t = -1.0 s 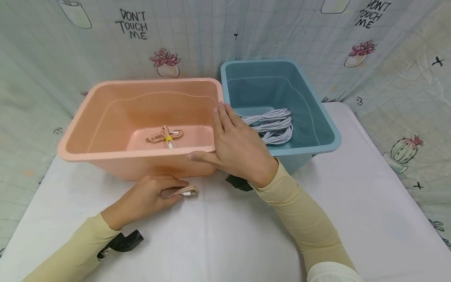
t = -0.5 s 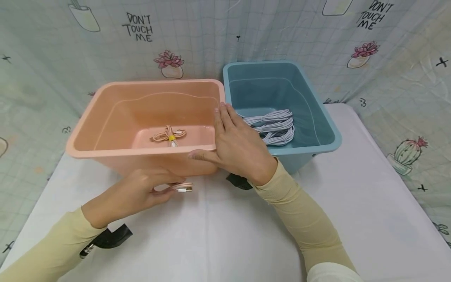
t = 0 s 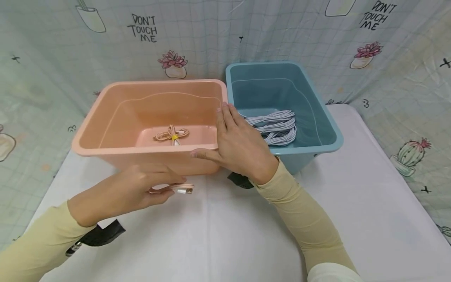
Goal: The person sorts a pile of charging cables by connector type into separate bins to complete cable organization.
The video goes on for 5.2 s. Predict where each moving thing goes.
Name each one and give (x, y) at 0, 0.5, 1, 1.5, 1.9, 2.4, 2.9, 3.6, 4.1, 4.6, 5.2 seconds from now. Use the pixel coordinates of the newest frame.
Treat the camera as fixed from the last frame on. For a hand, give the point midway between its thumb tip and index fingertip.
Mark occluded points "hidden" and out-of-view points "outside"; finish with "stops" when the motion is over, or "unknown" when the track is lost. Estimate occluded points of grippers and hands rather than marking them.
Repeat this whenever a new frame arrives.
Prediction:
coiled pink charging cable: (169, 188) (163, 177) (155, 157) (156, 130) (153, 111) (155, 97) (157, 85) (165, 94) (166, 98) (164, 99) (196, 131)
left hand: (175, 189) (171, 178) (162, 158) (159, 132) (152, 114) (156, 101) (162, 90) (166, 99) (168, 102) (168, 101) (165, 95)

